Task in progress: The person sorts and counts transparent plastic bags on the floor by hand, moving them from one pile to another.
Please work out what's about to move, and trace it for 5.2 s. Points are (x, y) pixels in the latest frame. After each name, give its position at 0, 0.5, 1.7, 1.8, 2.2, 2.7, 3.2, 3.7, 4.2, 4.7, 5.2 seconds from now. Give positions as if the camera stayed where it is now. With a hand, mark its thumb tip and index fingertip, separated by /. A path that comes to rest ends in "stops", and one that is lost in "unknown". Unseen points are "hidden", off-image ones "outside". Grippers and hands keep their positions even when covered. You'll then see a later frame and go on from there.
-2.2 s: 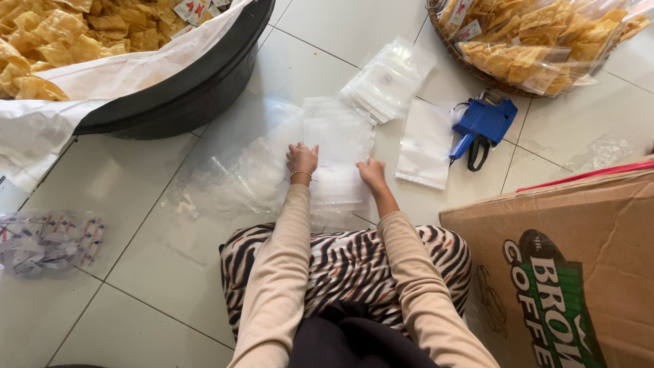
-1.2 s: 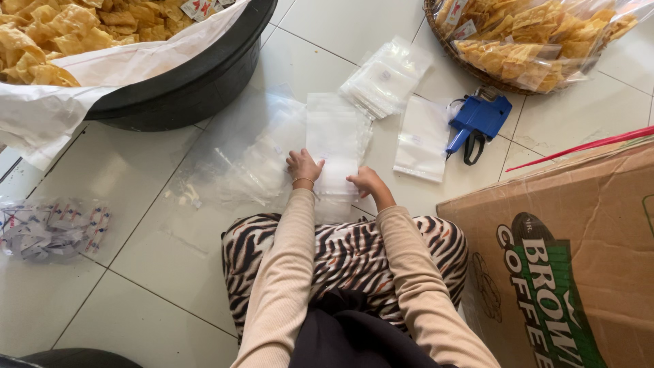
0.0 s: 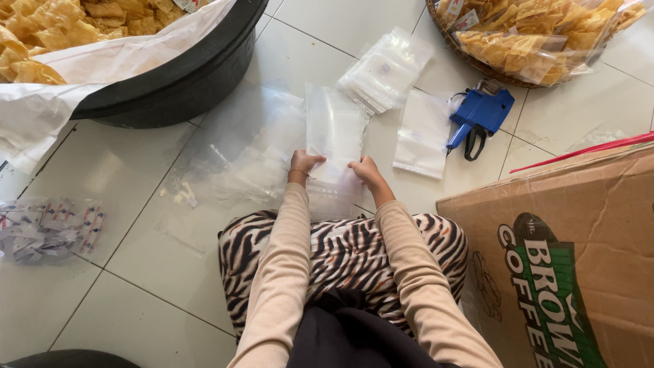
thick stack of clear plastic bags: (335, 145) (341, 150) (353, 142) (356, 139) (361, 140) (349, 145) (335, 143) (341, 139) (339, 139) (334, 135) (326, 135)
left hand: (325, 158)/(318, 154) (330, 159)/(326, 144) (333, 155)/(322, 160) (326, 150)/(311, 149) (287, 132)/(308, 144) (310, 136)/(306, 142) (300, 139)/(287, 141) (302, 143)/(290, 140) (300, 135)/(284, 131) (302, 139)/(287, 131) (301, 132)/(287, 132)
right hand: (349, 164)/(356, 165) (353, 154)/(354, 157) (362, 142)/(364, 137) (370, 140)/(375, 132) (390, 136)/(390, 134) (353, 150)/(350, 150) (374, 143)/(383, 148) (394, 121)/(418, 107) (384, 122)/(400, 114) (373, 128)/(384, 133) (348, 141)/(357, 124)

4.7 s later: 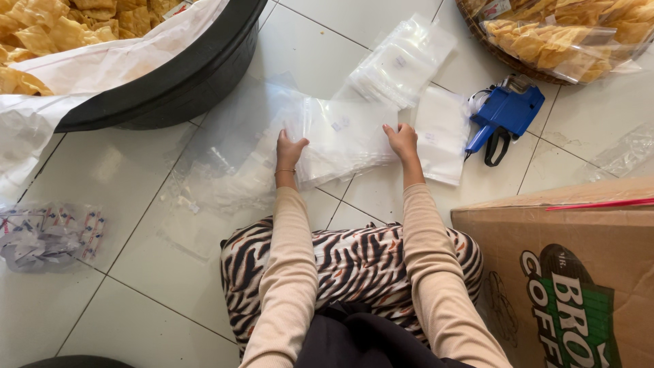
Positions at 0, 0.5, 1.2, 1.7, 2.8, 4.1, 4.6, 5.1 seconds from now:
thick stack of clear plastic bags: (342, 134) (333, 135) (335, 136) (335, 139) (341, 147) (334, 129) (332, 125) (330, 124)
left hand: (307, 140)/(292, 130) (306, 132)/(292, 131) (307, 131)/(285, 129) (310, 129)/(289, 129) (305, 141)/(285, 134) (295, 135)/(288, 123) (292, 133)/(286, 123) (291, 133)/(274, 124)
right hand: (384, 126)/(396, 130) (357, 142)/(367, 123) (355, 145)/(373, 131) (351, 146)/(360, 120) (372, 138)/(386, 140) (365, 138)/(365, 130) (365, 132)/(367, 124) (359, 137)/(363, 130)

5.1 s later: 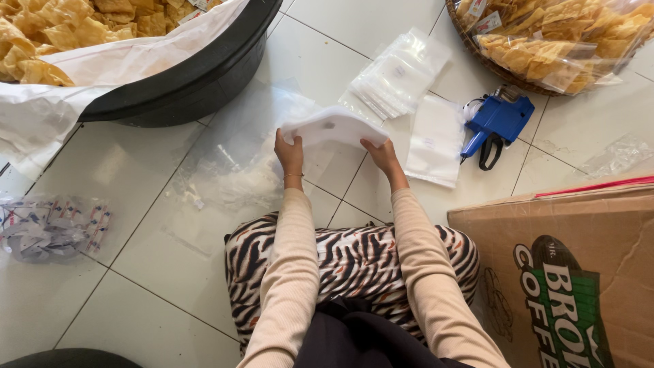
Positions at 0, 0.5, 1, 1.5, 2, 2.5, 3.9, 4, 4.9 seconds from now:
thick stack of clear plastic bags: (334, 128) (338, 128) (361, 128) (365, 126) (355, 127) (353, 130) (434, 149) (433, 149) (438, 142)
left hand: (297, 136)/(281, 127) (306, 141)/(299, 133) (333, 135)/(328, 137) (334, 130)/(332, 130) (321, 137)/(316, 135) (318, 137)/(314, 136) (423, 196)/(423, 199) (416, 189)/(415, 194) (416, 175)/(414, 149)
right hand: (362, 140)/(365, 135) (365, 137)/(367, 133) (382, 131)/(384, 130) (377, 142)/(377, 134) (384, 141)/(385, 135) (380, 146)/(387, 129) (464, 125)/(473, 113) (472, 130)/(480, 124) (447, 154)/(457, 165)

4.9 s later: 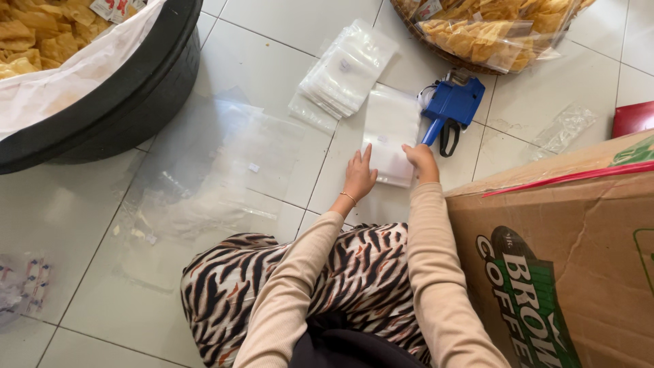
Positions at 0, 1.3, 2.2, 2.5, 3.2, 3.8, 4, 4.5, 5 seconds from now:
thick stack of clear plastic bags: (391, 135) (383, 136) (374, 144) (374, 140) (362, 135) (356, 149) stops
left hand: (374, 172)/(368, 145) (359, 147)/(342, 144) (364, 187)/(350, 193) (373, 186)/(360, 189) (345, 162)/(332, 167) (330, 157)/(317, 149) (333, 160)/(317, 150) (278, 149)/(265, 144) (189, 156)/(169, 155)
right hand: (402, 145)/(415, 154) (390, 151)/(393, 152) (373, 113)/(388, 96) (373, 108)/(391, 92) (380, 110)/(392, 109) (412, 130)/(414, 133) (402, 142)/(397, 150) (359, 128)/(363, 122) (290, 182)/(302, 176)

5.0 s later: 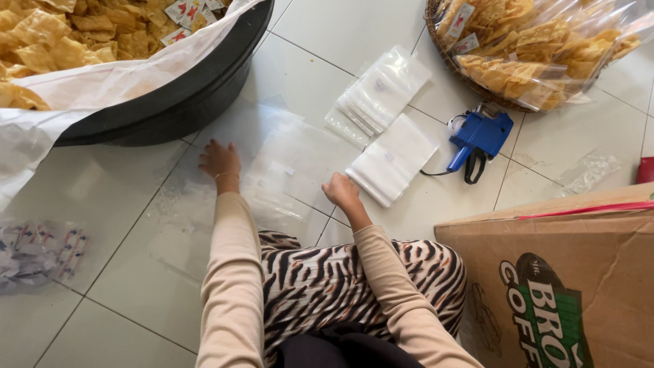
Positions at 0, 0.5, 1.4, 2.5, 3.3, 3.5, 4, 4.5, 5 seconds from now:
loose bunch of clear plastic bags with stickers: (274, 167) (306, 171) (317, 163) (361, 126) (366, 126) (367, 134) (334, 138) (337, 139) (346, 126)
left hand: (232, 146)/(214, 143) (295, 144)/(284, 147) (306, 153)/(300, 140) (299, 156)/(296, 138) (314, 130)/(325, 124) (294, 124)/(327, 119) (301, 137)/(301, 137) (295, 129)/(301, 130) (308, 128)/(310, 121)
right hand: (324, 185)/(335, 181) (324, 184)/(328, 168) (330, 165)/(345, 162) (368, 139)/(371, 131) (384, 137)/(392, 124) (382, 135)/(389, 121) (361, 148)/(360, 139) (353, 149)/(353, 144) (352, 150)/(360, 139)

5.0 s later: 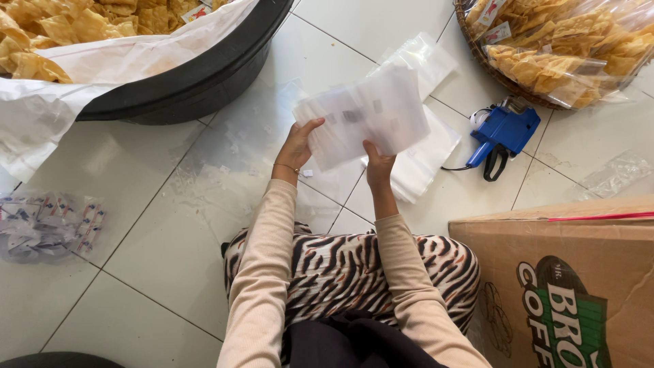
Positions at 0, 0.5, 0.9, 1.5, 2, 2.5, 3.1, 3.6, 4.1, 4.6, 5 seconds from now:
loose bunch of clear plastic bags with stickers: (361, 118) (360, 120) (368, 118) (384, 114) (382, 119) (351, 107) (322, 140) (307, 145) (307, 141) (305, 146) (311, 139)
left hand: (322, 118)/(324, 112) (325, 124)/(331, 117) (326, 124)/(330, 116) (325, 125)/(329, 119) (324, 126)/(332, 124) (301, 105)/(300, 101) (281, 126)/(279, 122) (272, 136)/(271, 126) (271, 151)/(257, 128) (272, 149)/(254, 117) (283, 135)/(261, 104)
right hand: (366, 143)/(374, 132) (359, 148)/(372, 132) (369, 142)/(387, 125) (407, 130)/(426, 111) (406, 131)/(436, 110) (393, 132)/(394, 123) (366, 160)/(365, 143) (346, 156)/(346, 152) (343, 156)/(345, 147) (340, 158)/(340, 145) (340, 154)/(344, 141)

